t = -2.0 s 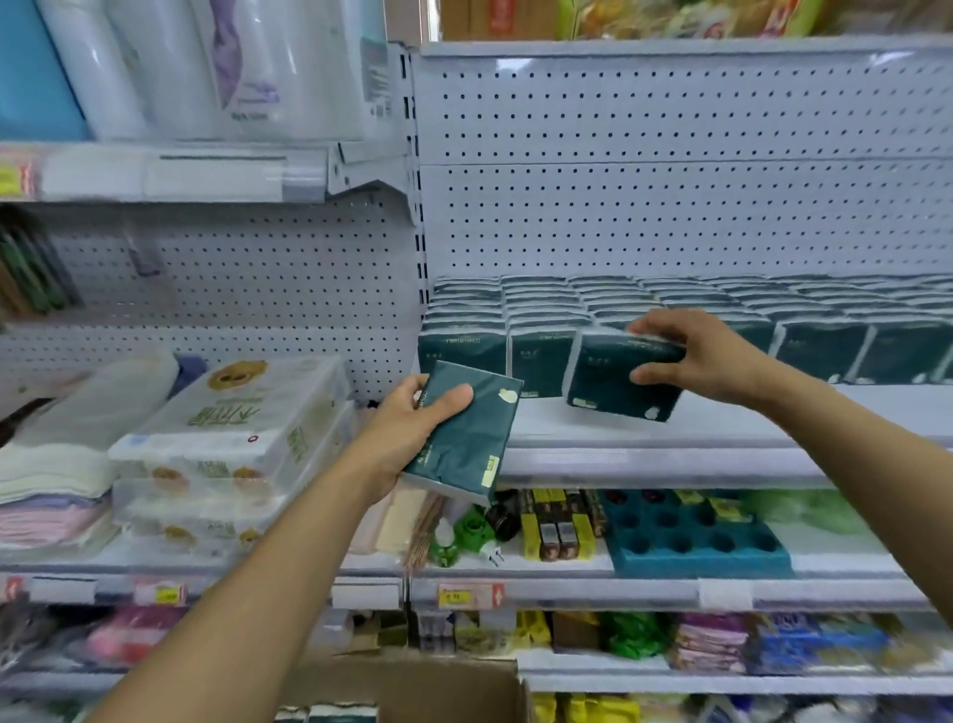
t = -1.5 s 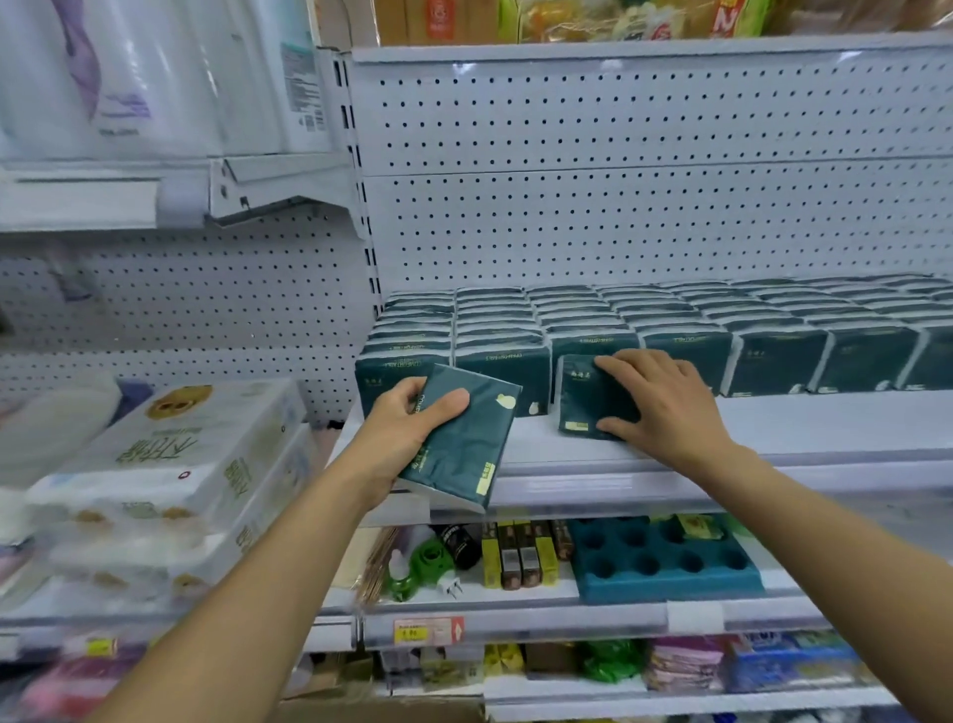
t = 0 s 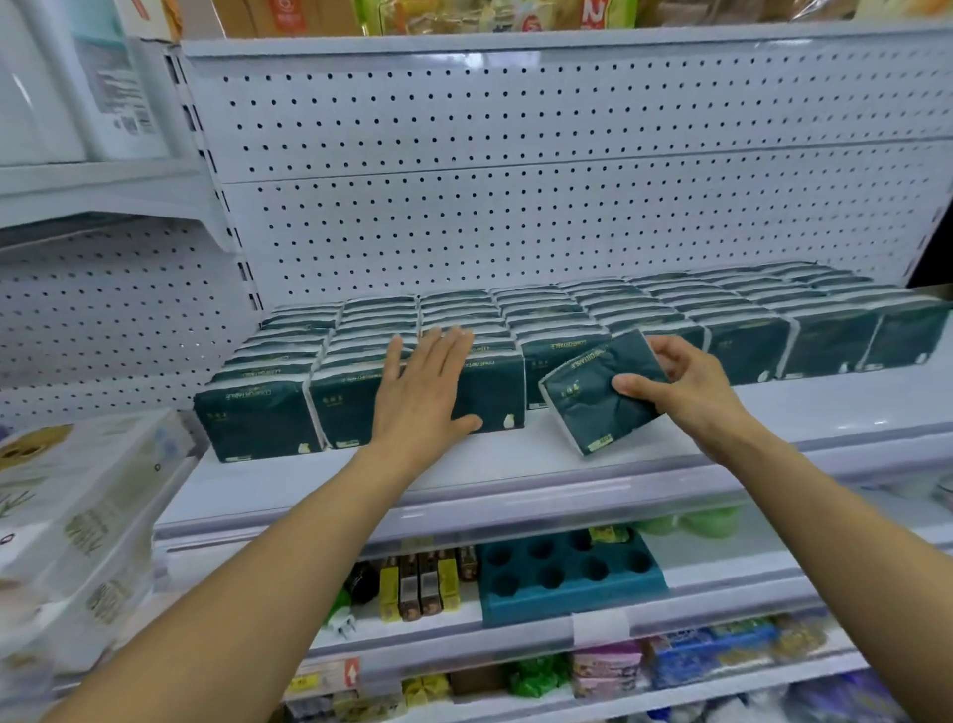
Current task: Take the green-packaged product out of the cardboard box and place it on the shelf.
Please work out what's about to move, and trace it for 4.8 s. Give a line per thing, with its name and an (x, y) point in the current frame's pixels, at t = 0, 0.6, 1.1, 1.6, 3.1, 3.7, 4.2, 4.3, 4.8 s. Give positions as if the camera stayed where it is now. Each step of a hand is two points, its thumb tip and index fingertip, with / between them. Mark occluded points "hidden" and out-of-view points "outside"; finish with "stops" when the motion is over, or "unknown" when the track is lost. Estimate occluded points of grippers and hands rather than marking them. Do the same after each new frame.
green tissue pack: (603, 392) (573, 384) stops
green tissue pack: hidden hidden hidden hidden outside outside outside outside (792, 539)
green tissue pack: hidden hidden hidden hidden outside outside outside outside (687, 679)
left hand: (485, 408)/(466, 325) (476, 409)/(473, 336) (474, 425)/(450, 342) (247, 696)/(238, 601) outside outside outside outside (617, 574)/(612, 598)
right hand: (615, 385)/(626, 353) (584, 375)/(619, 357) (585, 403)/(615, 353) (337, 646)/(353, 564) outside outside outside (429, 712)/(424, 718) (835, 499)/(822, 473)

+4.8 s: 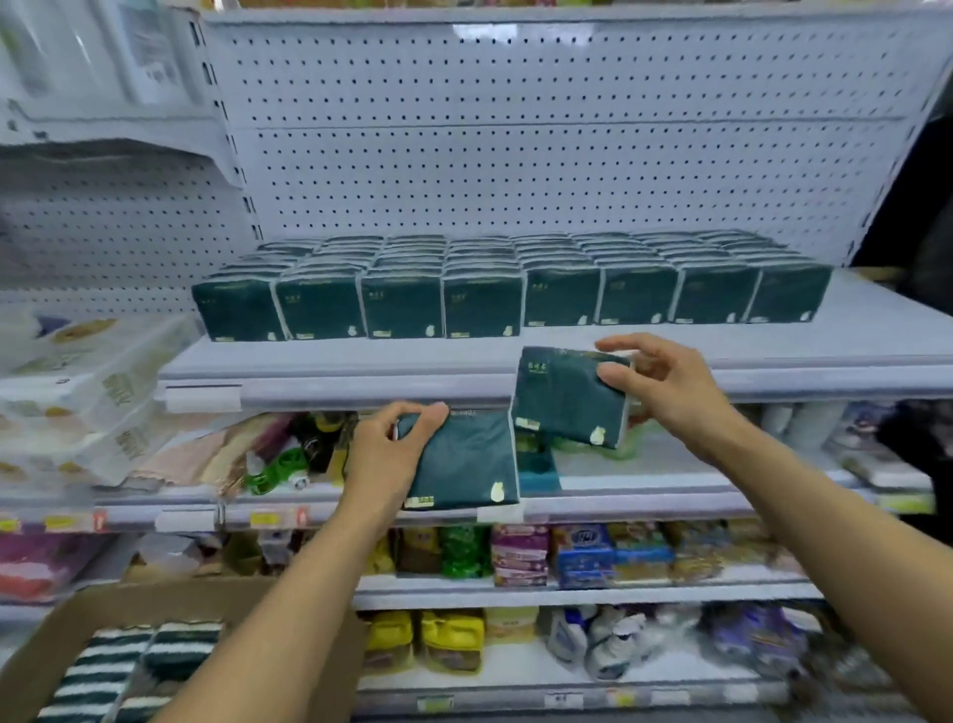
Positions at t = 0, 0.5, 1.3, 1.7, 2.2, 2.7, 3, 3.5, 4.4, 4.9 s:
green tissue pack: (570, 397) (594, 318) (564, 305) stops
green tissue pack: (460, 459) (509, 350) (513, 330) (589, 319) (663, 311) (641, 304) (647, 297) stops
green tissue pack: hidden hidden hidden hidden hidden hidden hidden hidden (119, 686) (156, 692)
green tissue pack: hidden hidden hidden hidden hidden hidden hidden hidden (106, 715) outside
left hand: (441, 405)/(439, 423) (501, 299)/(497, 319) (498, 278)/(496, 307) (550, 257)/(566, 282) (566, 336)/(576, 270) (565, 335)/(573, 273) (585, 323)/(586, 260) (507, 397)/(475, 356) outside/(90, 691) outside/(134, 713)
right hand: (600, 369)/(595, 351) (609, 304)/(605, 287) (579, 299)/(579, 275) (597, 317)/(586, 286) (669, 327)/(670, 286) (650, 314)/(651, 279) (647, 308)/(653, 274) (558, 365)/(556, 328) (181, 640)/(187, 622) (180, 707)/(187, 680)

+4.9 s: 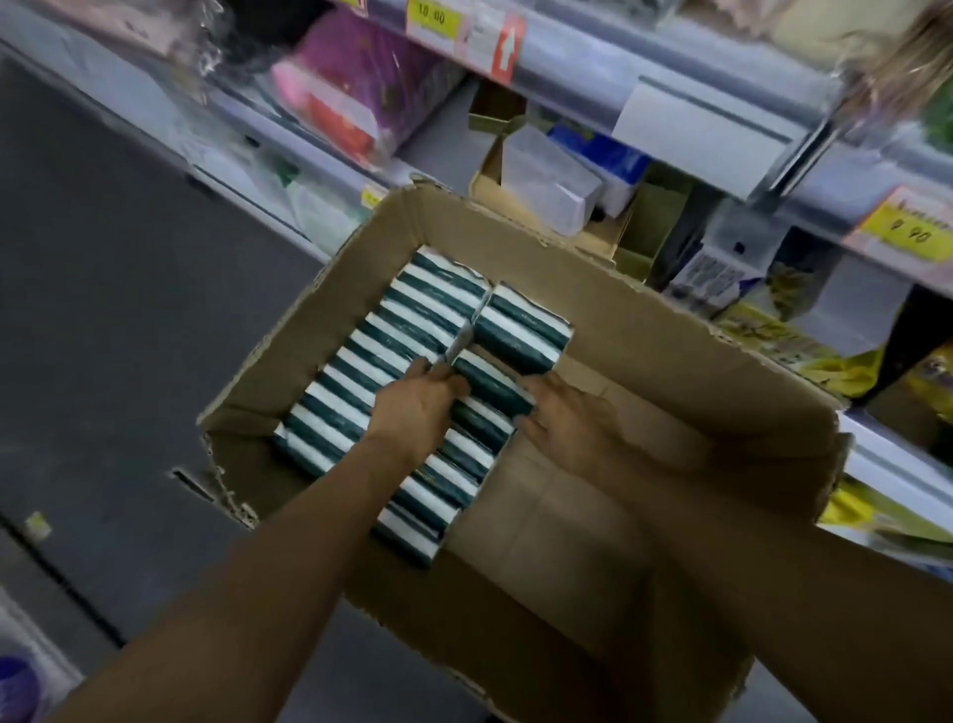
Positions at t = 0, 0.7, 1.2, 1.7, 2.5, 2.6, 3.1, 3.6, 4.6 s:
green tissue pack: (494, 382) (630, 392) hidden hidden hidden hidden hidden hidden hidden
green tissue pack: (476, 417) (507, 383) hidden hidden hidden hidden hidden hidden hidden
left hand: (436, 401)/(460, 382) (488, 371)/(472, 357) outside unknown
right hand: (516, 414)/(521, 380) (656, 371)/(667, 348) unknown

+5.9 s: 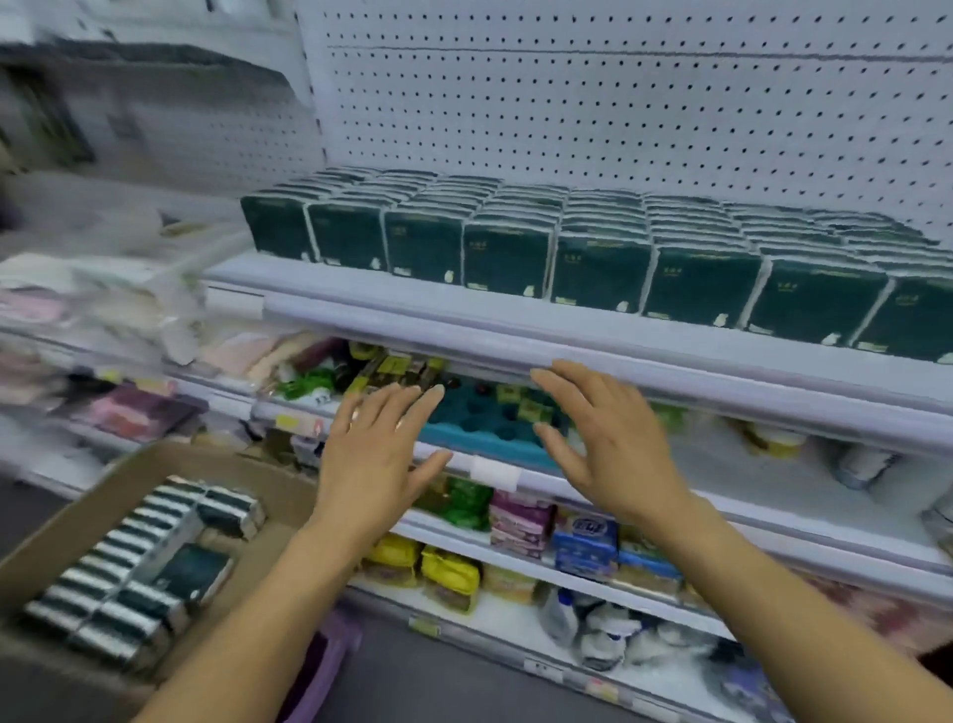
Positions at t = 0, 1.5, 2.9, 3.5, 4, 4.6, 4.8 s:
green tissue pack: (194, 572) (188, 573) (180, 407) (241, 234) (292, 248) (305, 248) (305, 248)
green tissue pack: hidden (148, 605) (70, 417) (137, 279) (133, 250) (169, 246) (267, 213)
left hand: (447, 447)/(431, 392) (133, 604)/(154, 579) (42, 388)/(56, 392) (104, 249)/(121, 258) (106, 220)/(127, 224) (161, 210)/(182, 214) (221, 226)/(207, 182)
right hand: (542, 423)/(539, 378) (194, 575)/(219, 552) (178, 402)/(196, 380) (233, 229)/(247, 192) (280, 251)/(289, 213) (202, 257)/(206, 223) (297, 227)/(300, 193)

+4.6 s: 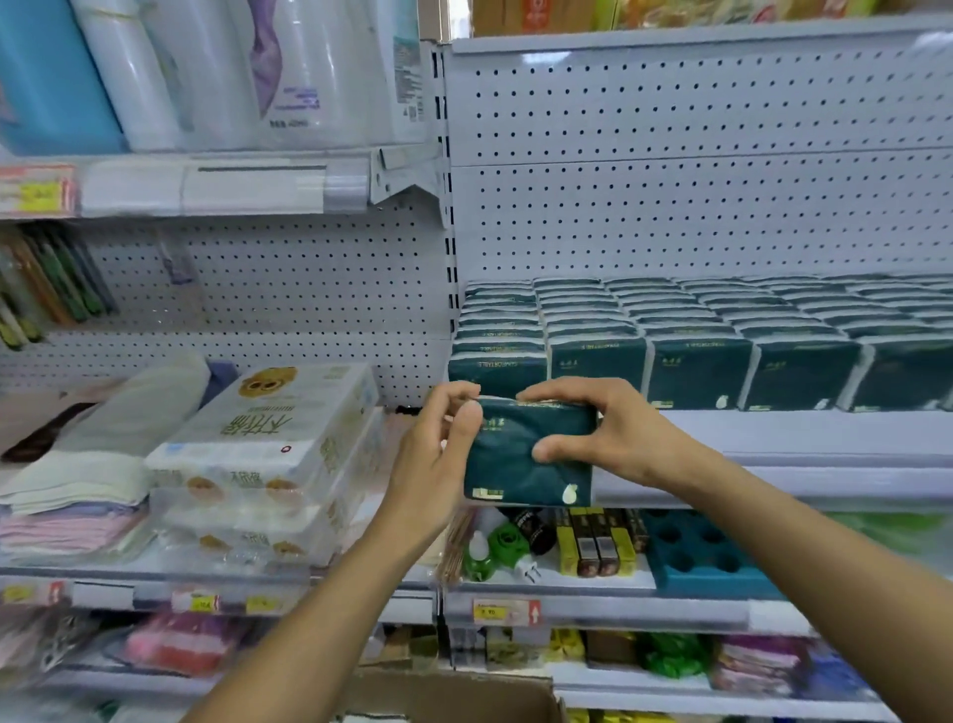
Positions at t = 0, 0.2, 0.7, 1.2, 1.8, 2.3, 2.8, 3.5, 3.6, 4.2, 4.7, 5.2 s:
green tissue pack: (529, 452) (624, 379) (600, 387) stops
green tissue pack: outside outside outside outside outside outside outside outside outside (545, 598) (766, 392) (731, 394)
green tissue pack: outside outside outside outside outside outside outside outside outside (420, 626) (602, 487) (635, 471)
left hand: (480, 398)/(485, 394) (502, 395)/(459, 340) (509, 404)/(458, 330) (512, 399)/(463, 332) (373, 626)/(359, 563) outside outside outside outside (383, 571)/(388, 564) (548, 438)/(564, 433) (579, 427)/(591, 422)
right hand: (533, 449)/(520, 401) (631, 385)/(632, 344) (608, 397)/(605, 355) (603, 394)/(601, 350) (465, 614)/(461, 551) outside/(389, 701) (404, 722)/(405, 717) (436, 712)/(437, 716) (451, 693)/(450, 700) (588, 542)/(591, 560) (837, 345)/(831, 358) (743, 396)/(757, 360)

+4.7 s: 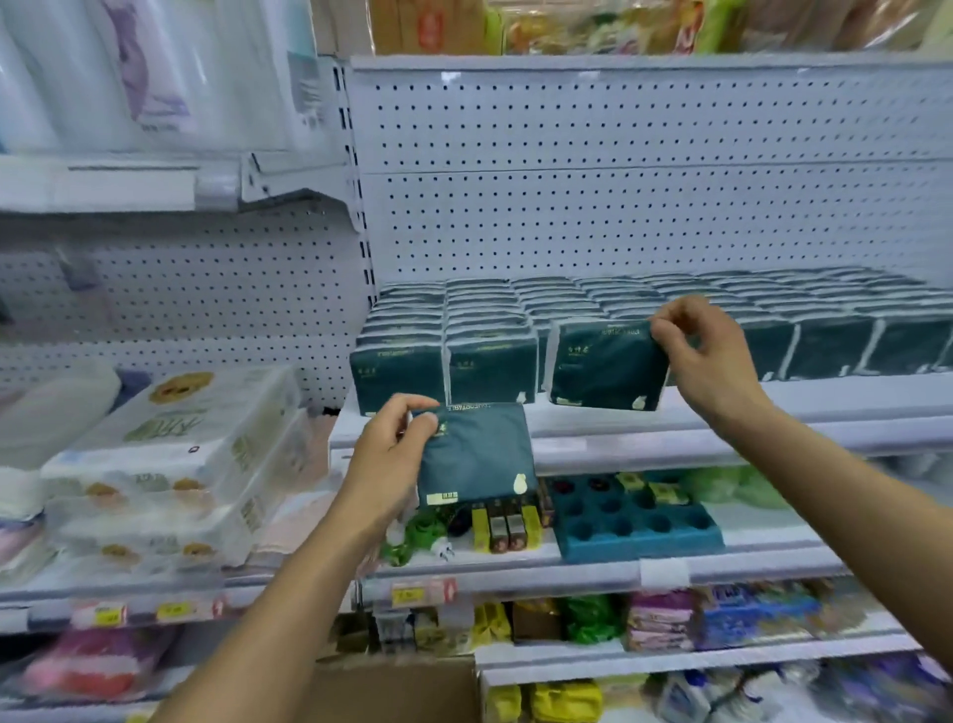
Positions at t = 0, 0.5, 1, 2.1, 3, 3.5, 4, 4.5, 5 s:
green tissue pack: (608, 364) (598, 372) (585, 366) (587, 365) (587, 365) (587, 365) hidden hidden hidden
green tissue pack: (474, 453) (508, 439) (515, 426) (697, 373) (673, 362) (673, 362) hidden hidden hidden
left hand: (427, 413)/(442, 408) (458, 403)/(470, 399) (469, 391)/(479, 388) (591, 386)/(599, 316) (606, 392)/(592, 323) (429, 549)/(411, 494) outside outside outside
right hand: (661, 322)/(656, 333) (609, 373)/(621, 341) (589, 363)/(582, 334) (700, 386)/(700, 342) (668, 366)/(671, 321) (483, 539)/(486, 487) outside/(359, 704) outside outside

